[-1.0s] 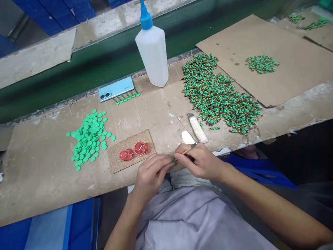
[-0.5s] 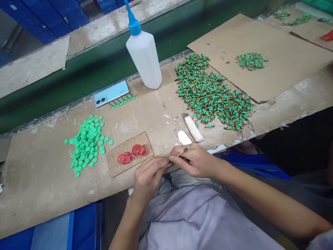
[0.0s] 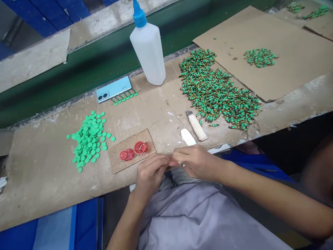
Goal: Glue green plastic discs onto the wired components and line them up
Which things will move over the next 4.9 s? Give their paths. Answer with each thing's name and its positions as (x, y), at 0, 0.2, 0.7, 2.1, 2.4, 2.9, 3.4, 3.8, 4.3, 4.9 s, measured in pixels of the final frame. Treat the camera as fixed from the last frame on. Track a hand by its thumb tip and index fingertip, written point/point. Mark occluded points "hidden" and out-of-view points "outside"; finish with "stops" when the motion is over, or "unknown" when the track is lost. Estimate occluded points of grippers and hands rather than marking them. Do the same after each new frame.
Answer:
thin wooden glue applicator with needle tip: (180, 164) (179, 166) (189, 142) (188, 145) (187, 146) (191, 142) (190, 145) (191, 145) (192, 141) (193, 141)
small green, black and gold component: hidden hidden hidden hidden hidden (169, 158) (150, 168) (162, 167) (172, 162) (174, 161)
left hand: (168, 161)/(173, 166) (168, 161)/(172, 167) (172, 162)/(174, 163) (171, 163)/(175, 161) (171, 163)/(175, 161) (168, 162)/(169, 157) (147, 168)/(148, 163) (162, 169)/(159, 166) (171, 166)/(174, 163) (172, 166)/(177, 161)
right hand: (175, 160)/(176, 168) (176, 159)/(175, 168) (178, 148)/(180, 159) (179, 152)/(180, 160) (177, 153)/(179, 161) (180, 150)/(184, 159) (179, 150)/(181, 159) (179, 150)/(180, 158) (180, 145)/(183, 154) (181, 146)/(183, 155)

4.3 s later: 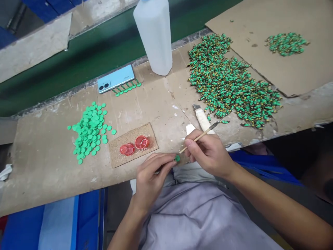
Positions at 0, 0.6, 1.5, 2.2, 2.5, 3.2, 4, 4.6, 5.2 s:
thin wooden glue applicator with needle tip: (199, 137) (200, 137) (200, 138) (190, 149) (188, 155) (201, 144) (196, 168) (200, 162) (195, 168)
right hand: (186, 141)/(188, 151) (187, 143)/(188, 153) (187, 143)/(189, 153) (181, 154)/(182, 164) (178, 158)/(178, 164) (188, 147)/(191, 160) (179, 161)/(182, 169) (183, 160)/(182, 166) (178, 159)/(183, 169)

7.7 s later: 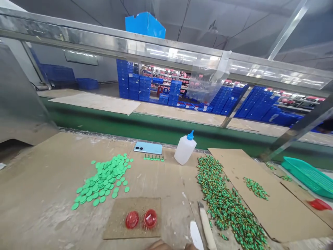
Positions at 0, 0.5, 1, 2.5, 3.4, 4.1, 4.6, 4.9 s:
thin wooden glue applicator with needle tip: hidden outside outside outside outside outside outside (205, 249)

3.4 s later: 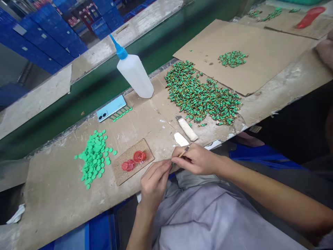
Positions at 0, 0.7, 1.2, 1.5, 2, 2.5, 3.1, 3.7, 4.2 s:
thin wooden glue applicator with needle tip: (182, 154) (181, 157) (180, 156) (181, 150) (181, 158) (179, 168) (179, 156) (179, 164) (184, 141)
right hand: (173, 160)/(176, 168) (173, 162)/(173, 167) (172, 165)/(174, 169) (174, 159)/(181, 169) (172, 165)/(173, 169) (171, 168)/(176, 172) (172, 163)/(176, 171) (170, 169)/(175, 173) (174, 147)/(180, 156)

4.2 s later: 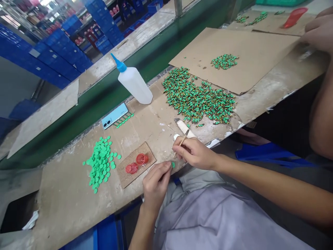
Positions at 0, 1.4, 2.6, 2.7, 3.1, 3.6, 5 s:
thin wooden glue applicator with needle tip: (182, 142) (184, 147) (182, 149) (182, 149) (183, 149) (184, 149) (183, 146)
small green, black and gold component: hidden (158, 174) (162, 187) (159, 185) (157, 184) (159, 191) (166, 168)
left hand: (170, 170)/(173, 168) (156, 175)/(157, 172) (163, 184)/(163, 185) (159, 184)/(160, 184) (158, 184)/(156, 186) (164, 192)/(162, 187) (166, 170)/(167, 164)
right hand: (173, 148)/(180, 157) (174, 155)/(178, 163) (173, 156)/(177, 163) (173, 156)/(177, 163) (175, 156)/(178, 163) (176, 156)/(178, 162) (175, 154)/(177, 160)

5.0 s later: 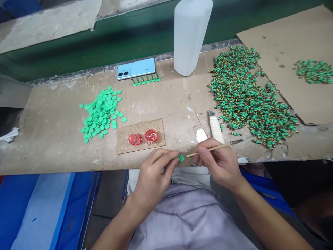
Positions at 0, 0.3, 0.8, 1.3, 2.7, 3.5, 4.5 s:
small green, black and gold component: (177, 158) (180, 158) (182, 158) (183, 158) (161, 155) (160, 159) (160, 159)
left hand: (176, 160)/(182, 155) (177, 160)/(183, 158) (180, 160)/(186, 156) (180, 159)/(185, 155) (166, 157)/(167, 153) (164, 158)/(159, 156) (163, 162)/(158, 152)

